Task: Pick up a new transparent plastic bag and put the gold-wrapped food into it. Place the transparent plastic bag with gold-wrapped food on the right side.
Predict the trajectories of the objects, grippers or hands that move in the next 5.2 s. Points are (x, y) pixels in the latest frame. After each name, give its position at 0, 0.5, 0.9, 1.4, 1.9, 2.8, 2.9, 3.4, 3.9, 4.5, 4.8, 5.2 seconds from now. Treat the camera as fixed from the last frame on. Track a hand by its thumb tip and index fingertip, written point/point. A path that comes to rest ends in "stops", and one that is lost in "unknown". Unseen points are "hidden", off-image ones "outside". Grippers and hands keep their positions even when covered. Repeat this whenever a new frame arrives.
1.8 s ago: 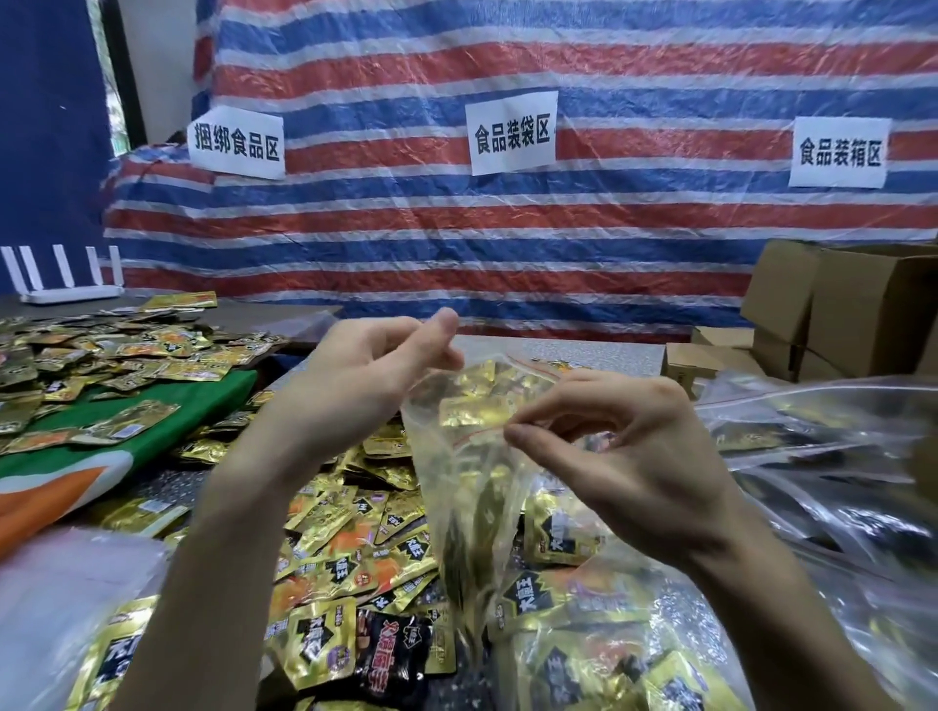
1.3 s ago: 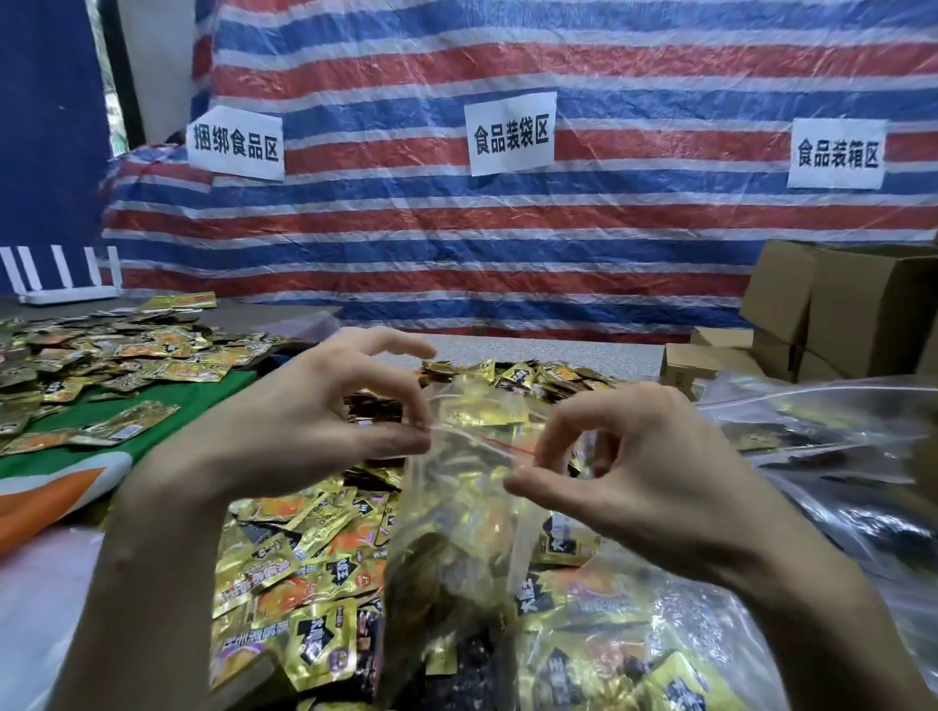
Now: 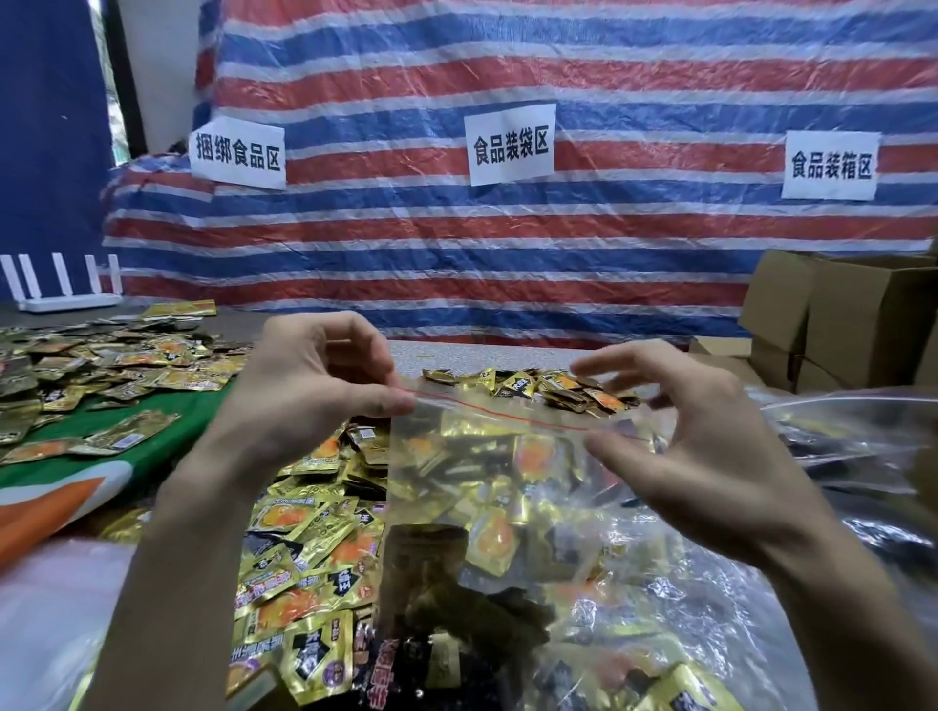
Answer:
transparent zip bag with gold packets: (491, 542) (491, 582) (494, 603) (486, 612) (493, 604) (472, 564) (473, 564) (404, 478) (481, 503) (591, 600) (578, 625) (578, 625)
left hand: (415, 414)/(395, 377) (500, 461)/(481, 420) (522, 460)/(509, 479) (501, 455)/(495, 469) (509, 442)/(497, 459) (412, 399)/(423, 396) (408, 399)/(420, 398) (315, 357)/(317, 364) (486, 367)/(492, 385) (738, 604)/(744, 581) (516, 561)/(518, 552) (79, 664)/(67, 651)
right hand: (581, 429)/(564, 370) (497, 464)/(502, 450) (500, 474)/(511, 477) (493, 477)/(503, 490) (500, 452)/(509, 474) (569, 483)/(588, 510) (573, 487)/(594, 513) (663, 502)/(678, 517) (604, 521)/(584, 424) (665, 437)/(620, 407) (523, 479)/(499, 450) (477, 512)/(456, 483)

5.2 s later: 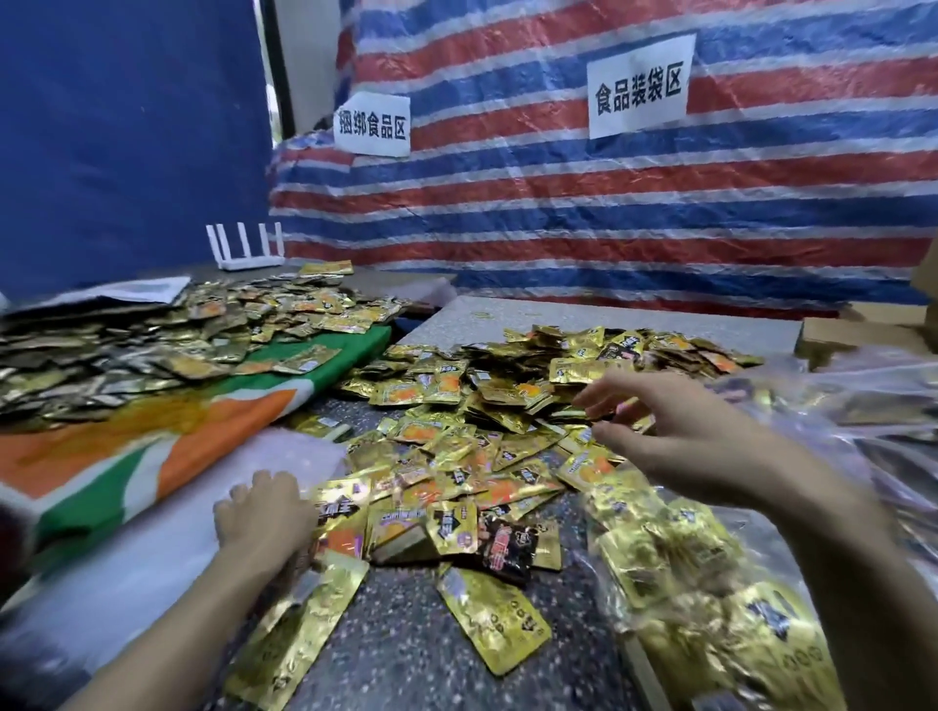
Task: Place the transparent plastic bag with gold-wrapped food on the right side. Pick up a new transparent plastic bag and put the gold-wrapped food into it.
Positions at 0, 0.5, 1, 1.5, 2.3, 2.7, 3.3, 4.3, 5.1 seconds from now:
transparent zip bag: hidden (276, 476) (538, 305) (603, 449) (587, 365) (617, 433) (627, 418) (586, 442) (570, 437)
bunch of gold snack packets: hidden hidden hidden hidden hidden hidden (490, 408) (558, 319) (535, 322)
left hand: (298, 503)/(289, 495) (284, 427)/(267, 467) (567, 326)/(561, 312) (668, 361)/(668, 390) (559, 311)/(570, 323) (521, 358)/(530, 378) (498, 399)/(509, 395) (558, 311)/(558, 308) (560, 321)/(533, 299)
right hand: (586, 424)/(568, 402) (599, 411)/(580, 399) (653, 310)/(609, 363) (648, 348)/(659, 403) (643, 353)/(621, 296) (664, 381)/(640, 393) (667, 383)/(643, 397) (608, 413)/(615, 420) (578, 430)/(590, 435)

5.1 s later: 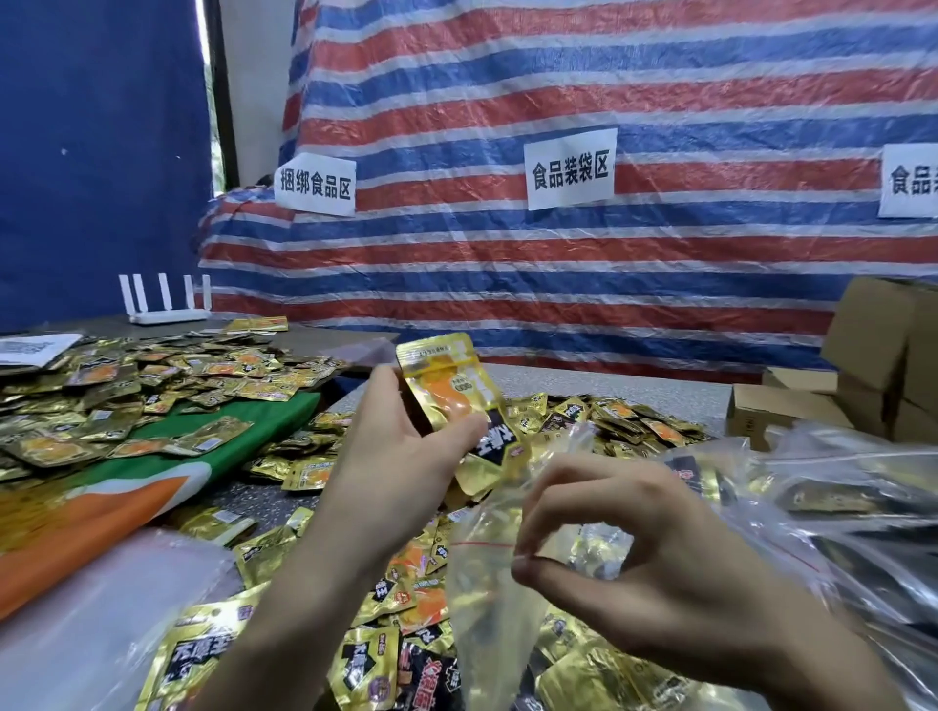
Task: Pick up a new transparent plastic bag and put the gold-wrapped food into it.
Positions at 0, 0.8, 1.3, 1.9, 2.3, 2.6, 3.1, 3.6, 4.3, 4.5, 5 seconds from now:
transparent zip bag: (501, 579) (504, 574) (481, 587) (496, 577) (509, 569) (515, 562) (515, 562) (505, 577) (496, 620) (476, 640) (499, 634)
bunch of gold snack packets: (462, 415) (483, 420) (482, 669) (491, 662) (507, 643) (519, 640) (524, 639) (505, 669) (500, 692) (499, 698) outside
bunch of gold snack packets: hidden hidden hidden hidden (428, 473) (421, 481) (416, 482) (411, 377) (409, 470) (456, 500) (515, 601)
left hand: (491, 414)/(459, 387) (509, 432)/(480, 393) (445, 389)/(442, 374) (439, 511)/(441, 492) (432, 494)/(430, 500) (398, 469)/(389, 486) (404, 494)/(391, 503) (358, 336)/(365, 330) (373, 354)/(361, 303) (426, 394)/(428, 357) (557, 442)/(538, 505)
right hand: (510, 568)/(526, 575) (522, 556)/(532, 565) (529, 546)/(537, 551) (540, 544)/(547, 545) (546, 545)/(554, 548) (555, 551)/(564, 551) (550, 555)/(559, 555) (543, 556)/(553, 559) (536, 592)/(545, 594) (510, 595)/(517, 592) (499, 544)/(519, 538)

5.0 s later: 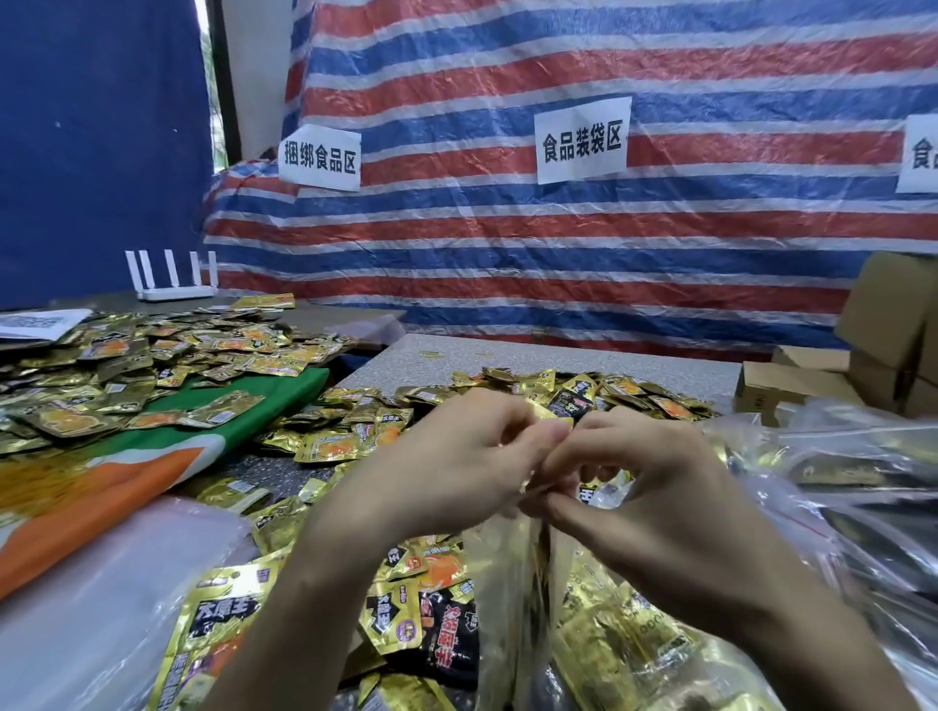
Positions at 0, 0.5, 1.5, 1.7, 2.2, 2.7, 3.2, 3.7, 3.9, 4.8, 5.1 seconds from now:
bunch of gold snack packets: (513, 667) (480, 675) (441, 661) (437, 654) (441, 631) (479, 666) (480, 668) (430, 633) (416, 628) (417, 600) (470, 542)
bunch of gold snack packets: (531, 564) (533, 638) (522, 614) (519, 608) (534, 597) (594, 623) (586, 622) (534, 614) (517, 613) (563, 601) (640, 582)
left hand: (574, 411)/(553, 473) (494, 486)/(487, 488) (417, 465)/(416, 465) (413, 447)/(418, 442) (469, 427)/(465, 424) (529, 466)/(530, 460) (520, 460)/(503, 483) (449, 420)/(436, 447) (431, 413)/(423, 435) (404, 382)/(404, 391) (487, 350)/(498, 367)
right hand: (516, 508)/(537, 503) (506, 548)/(532, 540) (611, 509)/(593, 503) (613, 501)/(608, 475) (600, 455)/(599, 387) (530, 473)/(530, 476) (519, 486)/(531, 496) (548, 508)/(562, 517) (554, 514)/(569, 527) (603, 518)/(625, 536) (642, 526)/(666, 478)

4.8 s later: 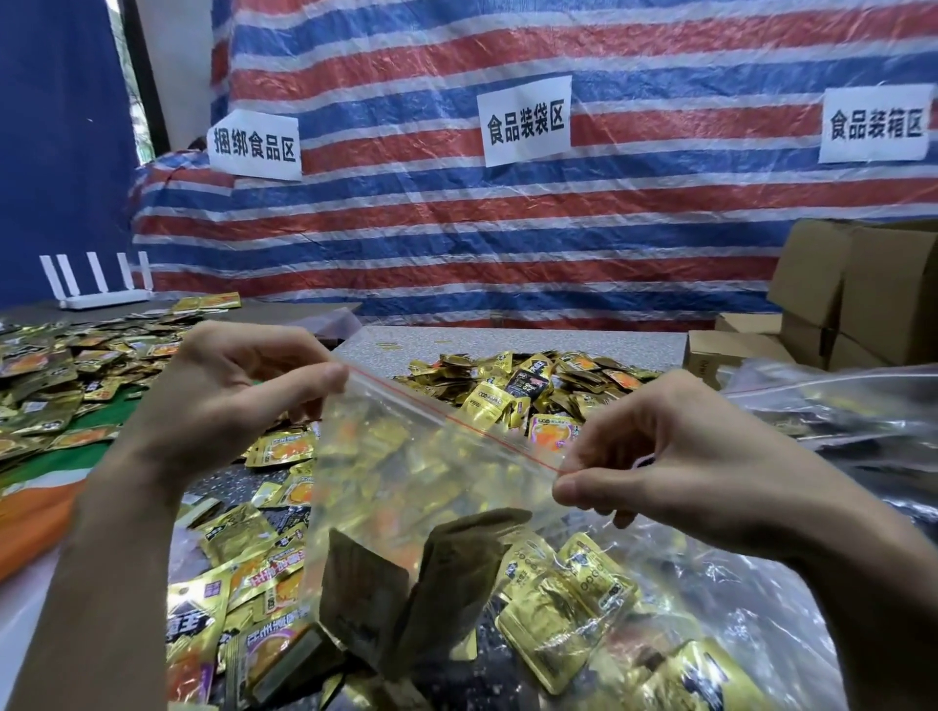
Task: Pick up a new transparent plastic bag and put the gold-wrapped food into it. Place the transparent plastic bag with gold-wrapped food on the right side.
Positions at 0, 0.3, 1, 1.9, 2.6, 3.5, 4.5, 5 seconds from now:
transparent zip bag: hidden hidden (663, 475) (603, 533) stops
bunch of gold snack packets: (363, 594) (418, 529) (583, 488) hidden hidden hidden hidden hidden
bunch of gold snack packets: hidden (572, 550) (645, 487) (604, 524) (604, 524) (604, 524) (604, 524) hidden
transparent zip bag: hidden hidden hidden (73, 618) (369, 382) (515, 509) (467, 530) (520, 515)
left hand: (341, 373)/(343, 382) (428, 334)/(439, 350) (588, 494)/(570, 462) (108, 616)/(60, 661) (354, 427)/(383, 393) (537, 407)/(506, 454) (435, 363)/(432, 433) unknown
right hand: (545, 490)/(567, 506) (583, 494)/(603, 446) (688, 448)/(704, 465) (496, 501)/(465, 466) (527, 387)/(497, 441) (490, 470)/(521, 496) (530, 483)/(546, 516) (555, 480)/(566, 502)

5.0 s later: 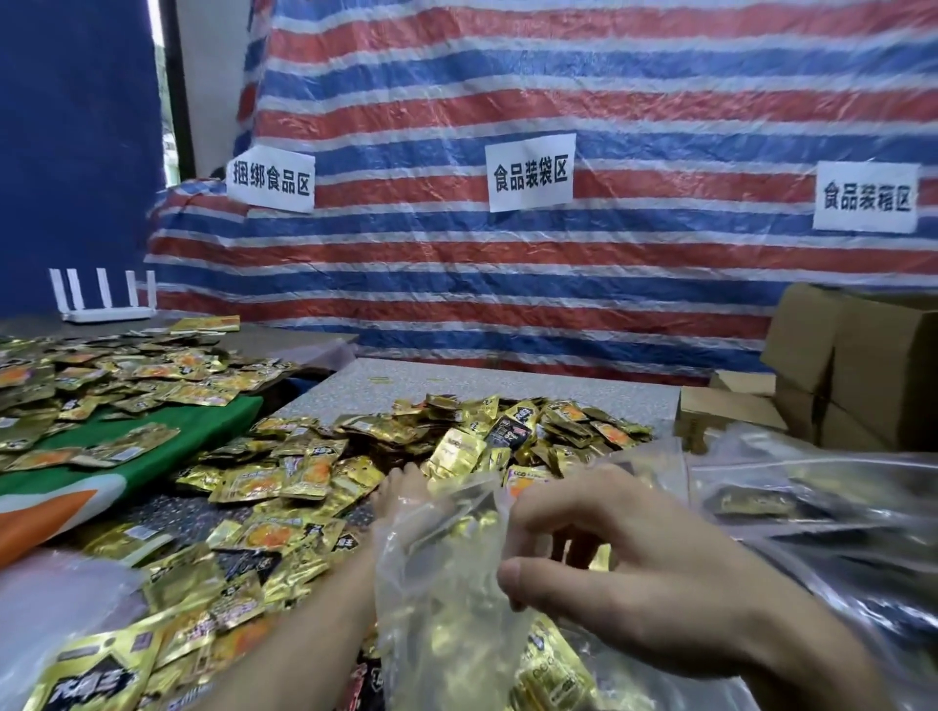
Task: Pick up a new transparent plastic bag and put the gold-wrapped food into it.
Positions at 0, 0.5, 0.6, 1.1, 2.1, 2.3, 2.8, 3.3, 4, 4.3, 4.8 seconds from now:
transparent zip bag: (447, 601) (445, 627) (440, 637) (420, 652) (424, 631) (431, 617) (455, 584) (446, 608) (389, 631) (379, 682) (383, 662)
bunch of gold snack packets: (454, 457) (399, 438) (390, 397) (363, 450) (441, 700) (452, 684) (476, 660) (466, 681) (418, 699) outside outside
bunch of gold snack packets: hidden hidden hidden hidden hidden hidden hidden (406, 439) (310, 373) (367, 436) (392, 526)
right hand: (488, 564)/(501, 587) (469, 566)/(488, 576) (453, 583)/(472, 589) (443, 572)/(455, 587) (471, 577)/(481, 595) (471, 568)/(485, 582) (489, 562)/(503, 572) (474, 567)/(493, 587) (422, 597)/(440, 613) (410, 603)/(423, 616) (422, 520)/(430, 532)

